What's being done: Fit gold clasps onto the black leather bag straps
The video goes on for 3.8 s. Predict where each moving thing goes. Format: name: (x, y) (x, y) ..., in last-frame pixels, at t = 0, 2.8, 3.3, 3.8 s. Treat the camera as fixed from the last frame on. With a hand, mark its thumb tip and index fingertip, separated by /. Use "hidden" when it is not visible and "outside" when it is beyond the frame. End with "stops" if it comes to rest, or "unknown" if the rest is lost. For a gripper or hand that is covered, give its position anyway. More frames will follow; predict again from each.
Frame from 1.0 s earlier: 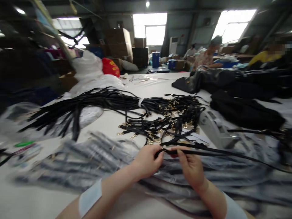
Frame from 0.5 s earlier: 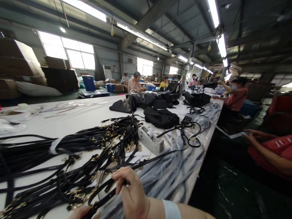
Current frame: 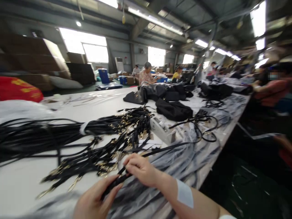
long black leather strap with gold clasp: (135, 163) (145, 155) (128, 175) (127, 174)
right hand: (126, 167)/(129, 177) (118, 190)/(121, 177) (118, 188)/(126, 179) (127, 179)/(125, 176)

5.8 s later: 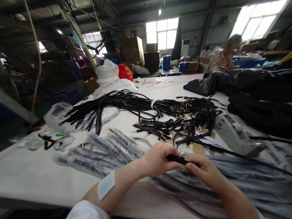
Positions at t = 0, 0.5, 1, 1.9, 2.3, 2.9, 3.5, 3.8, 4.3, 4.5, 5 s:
long black leather strap with gold clasp: (181, 161) (177, 150) (158, 157) (135, 138) stops
long black leather strap: hidden hidden hidden hidden (195, 147) (226, 157) (203, 162) (210, 167) (221, 166) (228, 167) (224, 168)
left hand: (185, 171)/(181, 162) (156, 138)/(150, 143) (111, 127)/(107, 127) (164, 133)/(167, 124) unknown
right hand: (184, 165)/(189, 174) (193, 159)/(190, 153) (195, 164)/(192, 159) (164, 120)/(166, 119) (217, 150)/(217, 156) (268, 125)/(261, 121) (190, 154)/(188, 158) (172, 174)/(171, 180) (176, 171)/(175, 176) (175, 173)/(173, 176) (176, 174)/(174, 177)

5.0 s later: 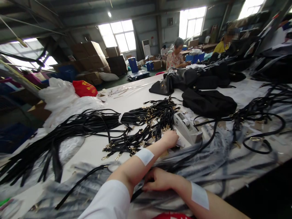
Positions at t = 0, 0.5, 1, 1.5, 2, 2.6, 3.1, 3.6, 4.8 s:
long black leather strap: (180, 164) (178, 165) (176, 166) (172, 163) (169, 174) (163, 182) (164, 181) (166, 177) (180, 172)
short black strap with gold clasp: hidden hidden (140, 134) (121, 146) (121, 178) (115, 181) (117, 179) (121, 172) (150, 175)
left hand: (176, 141)/(176, 141) (169, 133)/(168, 131) (142, 133)/(139, 132) (125, 149)/(128, 146) (131, 165)/(132, 169) (107, 166)/(127, 173) (117, 163)/(128, 174) (132, 168)/(128, 176) (158, 180)/(157, 185)
right hand: (144, 192)/(145, 193) (144, 191)/(144, 196) (144, 191)/(145, 195) (157, 161)/(157, 163) (151, 171)/(151, 174) (149, 173)/(150, 176) (152, 172)/(153, 174) (152, 171)/(154, 175) (149, 182)/(145, 165)

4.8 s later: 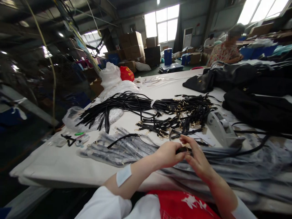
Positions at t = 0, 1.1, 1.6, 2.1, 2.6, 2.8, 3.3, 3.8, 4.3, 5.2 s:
long black leather strap: (214, 156) (221, 147) (222, 148) (224, 149) (215, 158) (216, 158) (213, 157) (211, 157) (205, 156) (206, 156)
short black strap with gold clasp: (181, 150) (188, 148) (188, 149) (188, 148) (187, 148) (189, 154) (187, 155) (184, 158) (182, 158) (184, 160)
left hand: (188, 156)/(185, 160) (192, 152)/(195, 153) (192, 153)/(195, 156) (192, 149)/(195, 156) (190, 149)/(187, 156) (196, 157)/(191, 156) (199, 165)/(195, 159) (195, 168)/(193, 160) (194, 166)/(190, 159) (199, 168)/(195, 161)
right hand: (183, 152)/(179, 140) (206, 145)/(201, 144) (208, 145)/(201, 145) (211, 145)/(204, 145) (201, 156)/(196, 152) (215, 158)/(210, 149) (201, 154)/(202, 166) (196, 158)/(198, 170) (191, 156)/(193, 167) (197, 159)/(193, 163)

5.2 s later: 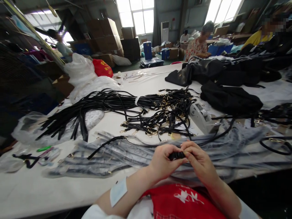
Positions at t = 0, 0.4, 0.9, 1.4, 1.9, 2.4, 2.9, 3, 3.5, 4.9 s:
long black leather strap: (194, 148) (193, 150) (190, 151) (191, 155) (188, 153) (187, 156) (181, 144) (180, 144) (182, 153) (180, 150)
short black strap with gold clasp: (175, 156) (175, 153) (173, 153) (176, 157) (176, 154) (178, 156) (195, 165) (196, 166) (192, 177) (189, 173)
left hand: (189, 161)/(185, 155) (184, 157)/(181, 148) (182, 154)/(170, 160) (183, 156)/(175, 164) (182, 156)/(174, 159) (177, 150)/(164, 158) (159, 138)/(159, 141) (174, 165)/(175, 151) (169, 158)/(169, 159) (177, 157)/(179, 151)
right hand: (186, 152)/(183, 157) (183, 157)/(182, 149) (182, 154)/(177, 151) (181, 156)/(177, 154) (179, 154)/(178, 156) (180, 154)/(181, 155) (188, 150)/(189, 146) (191, 145)/(189, 142) (178, 154)/(171, 150) (177, 149)/(184, 159)

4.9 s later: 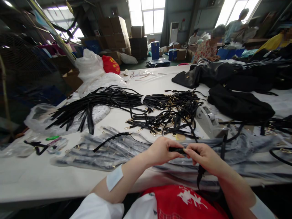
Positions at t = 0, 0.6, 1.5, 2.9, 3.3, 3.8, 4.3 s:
long black leather strap: (187, 151) (188, 150) (187, 150) (173, 141) (177, 141) stops
short black strap with gold clasp: (200, 173) (197, 171) (197, 171) (126, 135) (130, 138) stops
black strap with gold clasp: hidden hidden hidden (181, 130) (190, 125) (174, 146) (134, 134)
left hand: (183, 157)/(185, 151) (186, 156)/(188, 147) (180, 154)/(182, 146) (148, 145)/(150, 140) (176, 147)/(177, 138) (171, 141)/(180, 140) (58, 102)/(62, 109)
right hand: (184, 150)/(190, 160) (184, 149)/(189, 160) (185, 150)/(185, 161) (186, 132)/(184, 132) (189, 131)/(187, 136) (177, 158)/(176, 167) (194, 163)/(203, 169)

